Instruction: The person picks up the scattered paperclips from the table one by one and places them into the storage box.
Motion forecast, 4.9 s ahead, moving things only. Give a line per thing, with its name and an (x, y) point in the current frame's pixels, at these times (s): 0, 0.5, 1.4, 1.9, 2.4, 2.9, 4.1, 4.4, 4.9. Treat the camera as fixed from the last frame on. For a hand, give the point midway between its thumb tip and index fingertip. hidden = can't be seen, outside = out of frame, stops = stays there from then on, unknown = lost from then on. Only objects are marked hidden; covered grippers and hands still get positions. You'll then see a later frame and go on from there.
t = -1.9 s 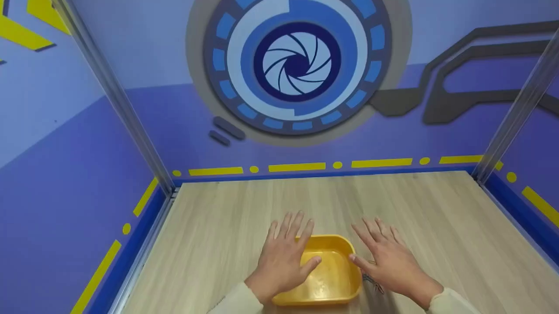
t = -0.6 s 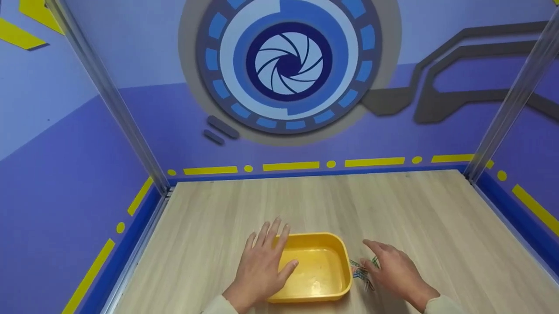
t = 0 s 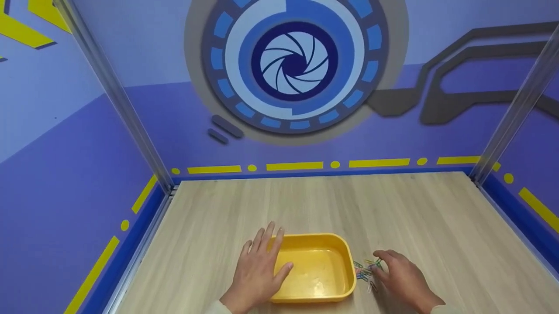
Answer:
blue paperclip: hidden hidden hidden hidden hidden (378, 269) (369, 261) (363, 260) (351, 257)
left hand: (293, 248) (285, 253) (275, 265) (274, 271) stops
right hand: (375, 265) (379, 271) (379, 275) (378, 276) (378, 275) (378, 274) (370, 265) (365, 263) (353, 260)

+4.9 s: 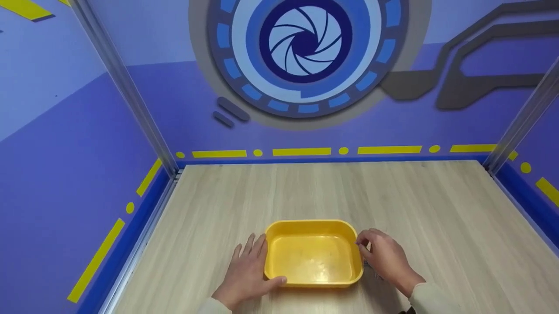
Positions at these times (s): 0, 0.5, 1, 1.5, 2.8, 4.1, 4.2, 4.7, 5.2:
blue paperclip: (359, 244) (347, 247) (343, 246) (340, 247) (344, 261) stops
right hand: (361, 248) (350, 251) (344, 250) (341, 250) (372, 245) (387, 262) stops

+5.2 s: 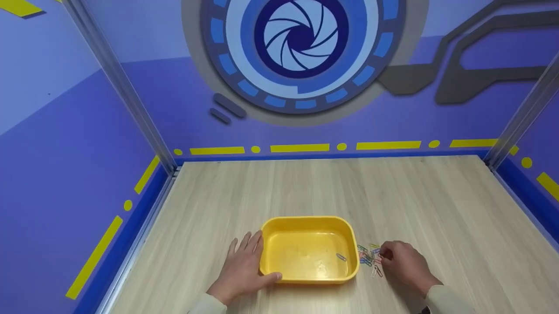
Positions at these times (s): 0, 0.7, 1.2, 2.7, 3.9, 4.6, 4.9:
orange-red paperclip: hidden (379, 258) (377, 259) (367, 251) (356, 248) (344, 254) (338, 256)
right hand: (383, 261) (383, 263) (382, 266) (371, 255) (357, 252) (346, 256) (341, 258)

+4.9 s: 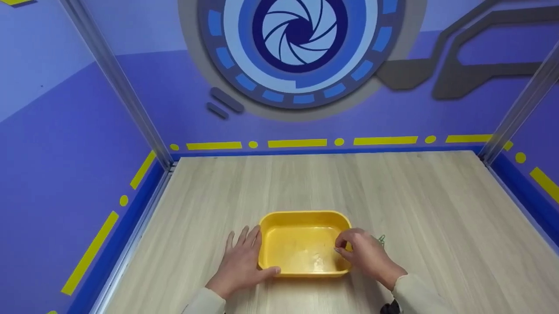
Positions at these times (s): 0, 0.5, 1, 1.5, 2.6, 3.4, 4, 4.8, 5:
right hand: (339, 252) (337, 251) (351, 247) (361, 247) (379, 253) (383, 247) (381, 247) (384, 251) (384, 251)

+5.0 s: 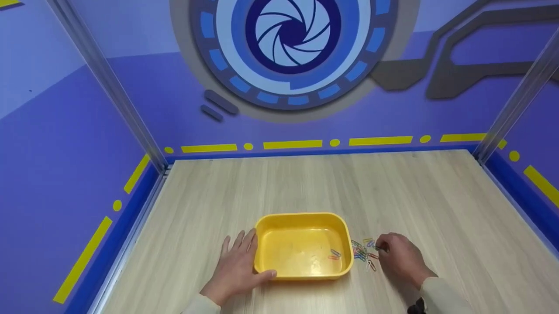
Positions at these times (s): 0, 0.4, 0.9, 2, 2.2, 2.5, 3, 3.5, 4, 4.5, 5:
green paperclip: (378, 248) (378, 248) (378, 249) (369, 244) (365, 242) (358, 240) (346, 235) (336, 234) (337, 246) stops
right hand: (381, 252) (382, 253) (381, 253) (372, 246) (369, 245) (360, 242) (347, 239) (339, 238) (341, 237) (354, 238) (371, 241)

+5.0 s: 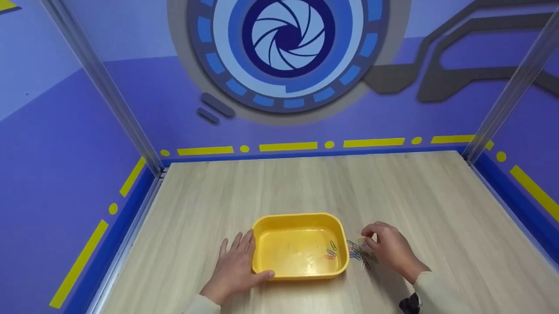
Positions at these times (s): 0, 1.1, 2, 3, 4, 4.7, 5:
pale paperclip: hidden (370, 254) (370, 254) (360, 240) (339, 235) (332, 240) (331, 240)
right hand: (366, 241) (376, 258) (374, 257) (362, 242) (341, 240) (336, 242) (334, 243)

